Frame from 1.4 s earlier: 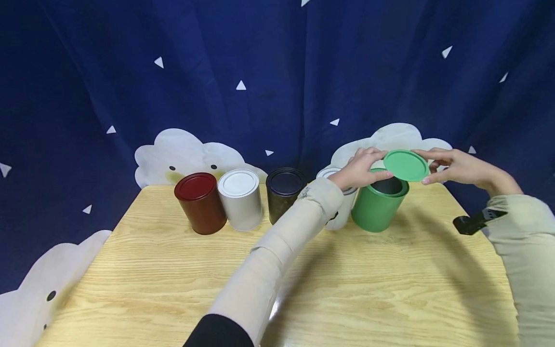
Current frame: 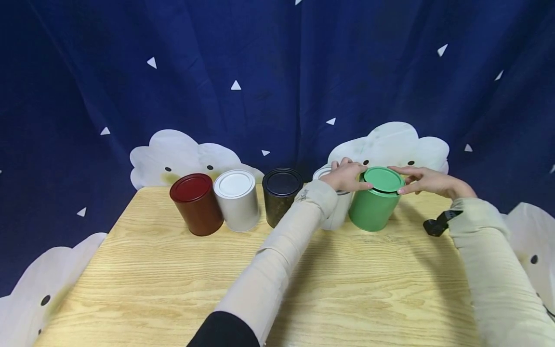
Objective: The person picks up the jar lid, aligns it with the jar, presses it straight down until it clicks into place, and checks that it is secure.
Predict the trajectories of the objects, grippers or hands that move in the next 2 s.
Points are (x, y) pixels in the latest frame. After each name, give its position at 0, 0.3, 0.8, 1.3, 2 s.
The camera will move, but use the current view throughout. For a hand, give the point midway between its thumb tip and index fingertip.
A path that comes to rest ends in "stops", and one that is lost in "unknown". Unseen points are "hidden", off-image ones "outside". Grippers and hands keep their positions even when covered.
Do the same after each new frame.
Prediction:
left hand: (373, 178) (374, 179) (374, 181) (373, 176) (353, 199)
right hand: (396, 179) (396, 179) (394, 180) (397, 176) (399, 197)

